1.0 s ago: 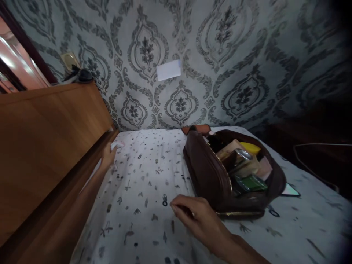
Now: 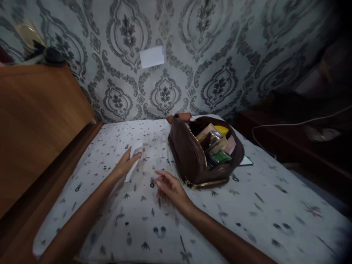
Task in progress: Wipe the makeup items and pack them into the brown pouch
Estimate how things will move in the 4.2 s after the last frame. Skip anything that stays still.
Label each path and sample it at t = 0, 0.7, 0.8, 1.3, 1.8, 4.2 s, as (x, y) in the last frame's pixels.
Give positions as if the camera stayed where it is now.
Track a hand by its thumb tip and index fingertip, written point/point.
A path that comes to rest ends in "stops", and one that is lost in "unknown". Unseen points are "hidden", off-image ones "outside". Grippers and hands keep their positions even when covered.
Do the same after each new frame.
white wipe: (134, 161) (135, 189) (142, 180) (143, 193) (161, 184) (185, 168)
pink and white cosmetic tube: hidden (150, 189) (151, 187) (155, 186) (240, 152) (195, 128)
left hand: (140, 151)/(139, 148) (152, 171)/(157, 168) (152, 177)/(160, 177) (153, 181)/(145, 184) (172, 152)/(165, 164) (180, 158)/(194, 146)
right hand: (156, 180)/(154, 173) (158, 181)/(159, 171) (157, 181)/(159, 171) (158, 187)/(162, 175) (241, 160)/(238, 144) (194, 129)/(192, 128)

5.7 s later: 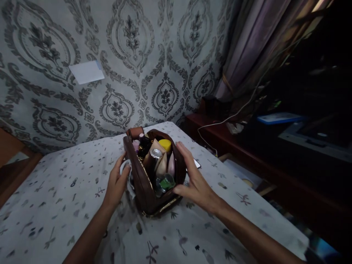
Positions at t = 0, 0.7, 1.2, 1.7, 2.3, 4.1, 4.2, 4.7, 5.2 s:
brown leather pouch: (155, 175) (151, 176) (155, 176) (155, 178) (155, 178) (155, 176) (156, 177) (154, 182) (151, 181)
white wipe: (126, 169) (128, 170) (125, 172) (126, 177) (127, 182) stops
left hand: (130, 162)/(128, 152) (131, 162)/(131, 152) (126, 156)/(123, 147) (129, 150)/(127, 142) (127, 150)/(126, 142) (129, 151)/(126, 142) stops
right hand: (170, 182)/(174, 142) (152, 170)/(162, 146) (179, 136)/(168, 134) (160, 138)/(153, 134) (158, 138)/(154, 132) (142, 135)/(142, 136) (145, 133)/(145, 138) (143, 153)/(139, 144) (143, 153)/(138, 145)

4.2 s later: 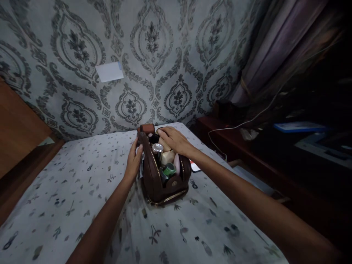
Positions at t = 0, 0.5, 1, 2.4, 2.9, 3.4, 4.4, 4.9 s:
brown leather pouch: (164, 169) (163, 173) (161, 171) (162, 171) (160, 175) (161, 173) stops
left hand: (141, 144)/(139, 136) (143, 144)/(141, 137) (143, 144)/(141, 136) (149, 123)/(150, 128) (149, 121)/(149, 123) (149, 119)/(149, 121) (145, 116)/(146, 118) (145, 116)/(146, 117)
right hand: (158, 130)/(157, 135) (155, 147)/(151, 139) (155, 146)/(151, 139) (154, 147)/(151, 139) (155, 147)/(152, 138) (156, 147)/(152, 138) (152, 138)/(152, 132) (150, 132)/(156, 142)

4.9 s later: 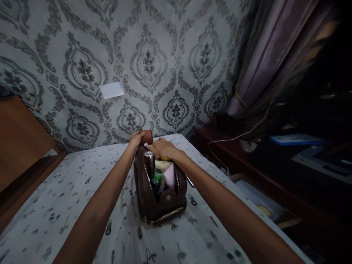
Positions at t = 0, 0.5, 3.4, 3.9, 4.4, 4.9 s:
left hand: (143, 128)/(144, 130) (145, 132)/(144, 132) (146, 149)/(146, 144) (141, 143)/(144, 141) (141, 143)/(147, 142) (141, 143)/(148, 140)
right hand: (146, 145)/(153, 154) (147, 145)/(146, 143) (152, 147)/(152, 148) (153, 148)/(151, 141) (154, 148)/(149, 138) (154, 151)/(148, 143)

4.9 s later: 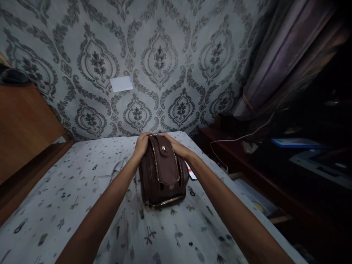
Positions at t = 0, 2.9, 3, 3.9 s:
left hand: (147, 137)/(154, 134) (161, 129)/(157, 129) (160, 126)/(157, 129) (157, 126)/(156, 128)
right hand: (161, 144)/(155, 136) (170, 158)/(165, 144) (170, 158)/(165, 144) (170, 154)/(165, 143)

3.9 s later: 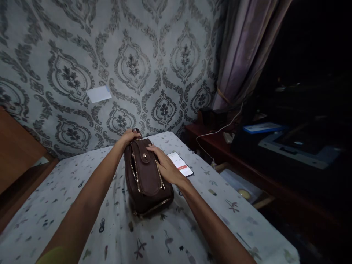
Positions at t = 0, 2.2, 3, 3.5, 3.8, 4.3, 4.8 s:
right hand: (150, 159)/(144, 148) (150, 167)/(145, 153) (150, 167)/(145, 152) (152, 168)/(145, 153) (150, 169)/(147, 151) stops

